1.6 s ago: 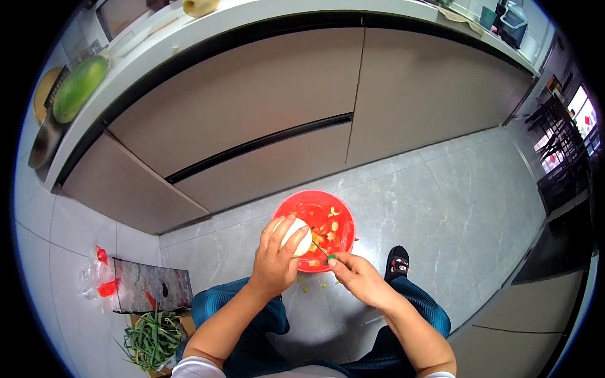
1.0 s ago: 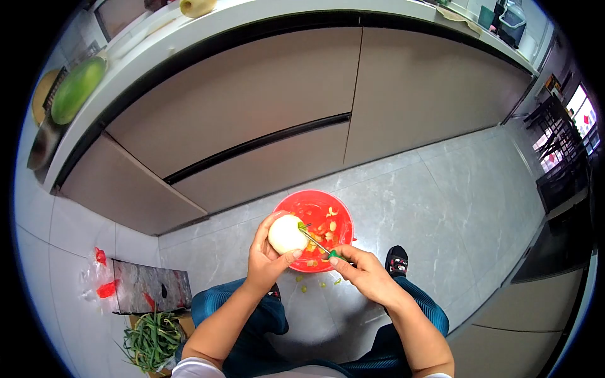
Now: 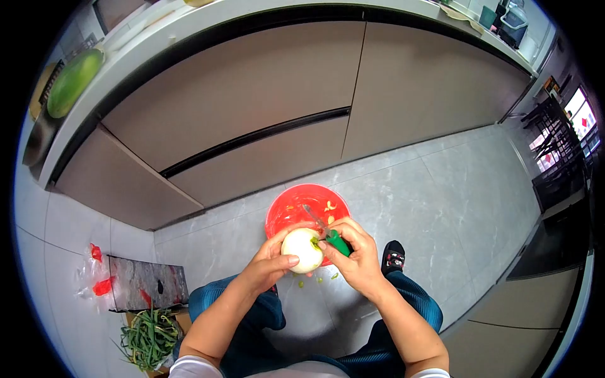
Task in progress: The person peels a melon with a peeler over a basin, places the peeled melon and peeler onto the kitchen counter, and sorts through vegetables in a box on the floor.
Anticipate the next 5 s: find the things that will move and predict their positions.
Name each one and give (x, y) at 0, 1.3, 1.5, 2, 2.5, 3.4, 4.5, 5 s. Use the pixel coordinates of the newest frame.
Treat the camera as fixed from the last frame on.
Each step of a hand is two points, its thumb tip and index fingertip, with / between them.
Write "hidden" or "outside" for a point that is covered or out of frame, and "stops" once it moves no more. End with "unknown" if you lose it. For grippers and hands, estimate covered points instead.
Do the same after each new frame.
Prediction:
peeled pale round fruit: (302, 250) (286, 233) (287, 235) (292, 239) (290, 243) (298, 248) (294, 251) (295, 238)
green-handled peeler: (330, 235) (336, 250) (337, 252) (339, 251) (337, 255) (336, 238) (342, 219) (342, 213)
left hand: (298, 259)/(308, 225) (297, 252)/(283, 207) (297, 256)/(285, 212) (299, 258)/(293, 213) (281, 254)/(296, 216) (288, 255)/(308, 224) (276, 259)/(307, 228) (305, 253)/(297, 218)
right hand: (321, 244)/(326, 239) (334, 256)/(338, 253) (336, 257)/(341, 256) (336, 258)/(341, 254) (333, 263)/(335, 252) (320, 252)/(330, 236) (331, 228)/(329, 216) (330, 225)/(328, 215)

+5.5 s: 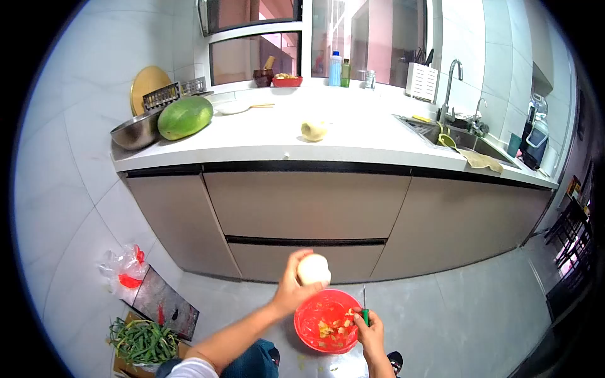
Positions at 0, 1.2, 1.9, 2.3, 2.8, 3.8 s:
peeled pale round fruit: (313, 271) (275, 128) stops
peeled pale fruit with yellow patches: (315, 129) (317, 128) (334, 177) (338, 305) (340, 314) (326, 308)
green-handled peeler: (365, 311) (354, 316) (360, 317) (368, 318) (360, 318) (359, 322)
left hand: (326, 284)/(310, 251) (326, 142)/(325, 108) (341, 181)/(330, 159) (339, 306)/(337, 289) (341, 325)/(342, 299) (323, 322)/(331, 292)
right hand: (355, 314)/(355, 310) (345, 322)/(344, 318) (352, 323)/(351, 320) (359, 323)/(357, 320) (352, 320)/(352, 318) (357, 326)/(359, 319)

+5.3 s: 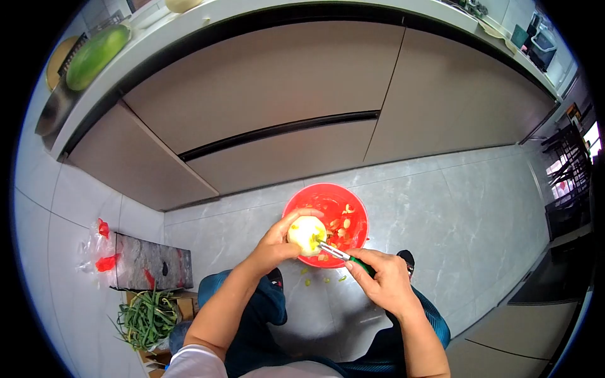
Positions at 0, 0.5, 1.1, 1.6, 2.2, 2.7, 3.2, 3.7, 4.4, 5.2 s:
peeled pale fruit with yellow patches: (307, 235) (300, 224) (305, 239) (303, 240) (303, 225) (296, 244) (300, 229) (304, 223) (302, 233) (306, 248)
green-handled peeler: (351, 258) (334, 257) (350, 262) (346, 262) (338, 257) (345, 263) (336, 257) (338, 252) (340, 256) (349, 264)
left hand: (298, 257)/(321, 218) (299, 240)/(306, 204) (300, 254)/(308, 206) (311, 266)/(320, 224) (312, 244)/(310, 204) (300, 273)/(313, 226) (311, 249)/(308, 211) (314, 241)/(308, 207) (311, 248)/(311, 215) (315, 272)/(321, 235)
right hand: (348, 266)/(351, 254) (333, 263)/(331, 257) (353, 270)/(353, 254) (345, 270)/(347, 256) (337, 262)/(335, 256) (344, 272)/(344, 256) (333, 263)/(336, 255) (337, 260)/(337, 251) (340, 263)/(339, 251) (350, 273)/(347, 257)

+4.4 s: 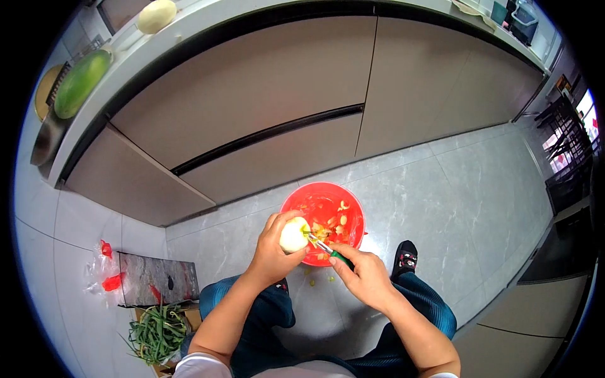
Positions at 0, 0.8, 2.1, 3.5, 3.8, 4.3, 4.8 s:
peeled pale fruit with yellow patches: (293, 234) (299, 248) (300, 234) (310, 243) (310, 244) (288, 233) (302, 237)
green-handled peeler: (334, 253) (343, 260) (338, 253) (341, 223) (343, 219) (344, 243) (354, 249)
left hand: (304, 248)/(300, 215) (310, 271)/(313, 234) (314, 245)/(300, 213) (326, 257)/(315, 222) (328, 260)/(319, 224) (307, 250)/(296, 212) (318, 256)/(310, 217)
right hand: (334, 260)/(333, 249) (344, 269)/(341, 253) (337, 260)/(340, 247) (325, 233)/(328, 234) (328, 230)/(329, 233) (343, 253)/(345, 237) (353, 259)/(358, 243)

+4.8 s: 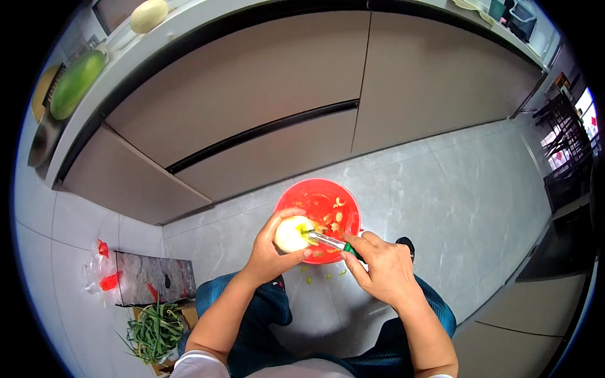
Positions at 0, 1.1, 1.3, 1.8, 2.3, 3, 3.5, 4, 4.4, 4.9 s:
peeled pale fruit with yellow patches: (294, 234) (304, 260) (310, 263) (298, 252) (304, 247) (287, 223) (310, 226) (313, 234) (295, 223) (287, 224)
green-handled peeler: (347, 247) (343, 261) (341, 261) (360, 253) (345, 225) (340, 224) (336, 231) (347, 222) (350, 231) (348, 237)
left hand: (311, 254)/(302, 214) (309, 284)/(321, 248) (316, 288)/(330, 251) (306, 281)/(316, 239) (314, 270)/(317, 231) (287, 224)/(293, 203) (292, 212)/(316, 206) (294, 217)/(317, 216) (272, 207)/(303, 207) (264, 204)/(298, 210)
right hand: (346, 256)/(352, 240) (340, 270)/(341, 260) (338, 270)/(339, 259) (356, 266)/(360, 254) (330, 234)/(331, 231) (324, 239)/(330, 229) (316, 247)/(333, 233) (324, 240)/(334, 230) (350, 236)/(353, 231) (347, 245)/(352, 232)

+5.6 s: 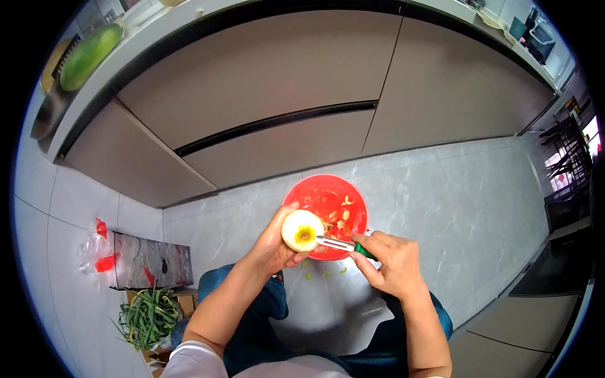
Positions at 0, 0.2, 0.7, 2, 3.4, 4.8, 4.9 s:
peeled pale fruit with yellow patches: (302, 231) (304, 233) (309, 236) (301, 222) (294, 215) (309, 218) (309, 218)
green-handled peeler: (356, 248) (357, 250) (356, 255) (348, 246) (336, 245) (361, 241) (360, 241)
left hand: (291, 203)/(316, 222) (294, 205)/(317, 225) (300, 207)/(321, 230) (287, 197)/(311, 217) (270, 202)/(299, 206) (291, 216)/(317, 198) (291, 214)/(316, 196)
right hand: (354, 255)/(360, 240) (354, 257)/(359, 241) (354, 262)/(361, 246) (347, 252)/(354, 235) (329, 250)/(337, 243) (356, 247)/(365, 233) (353, 248)/(363, 233)

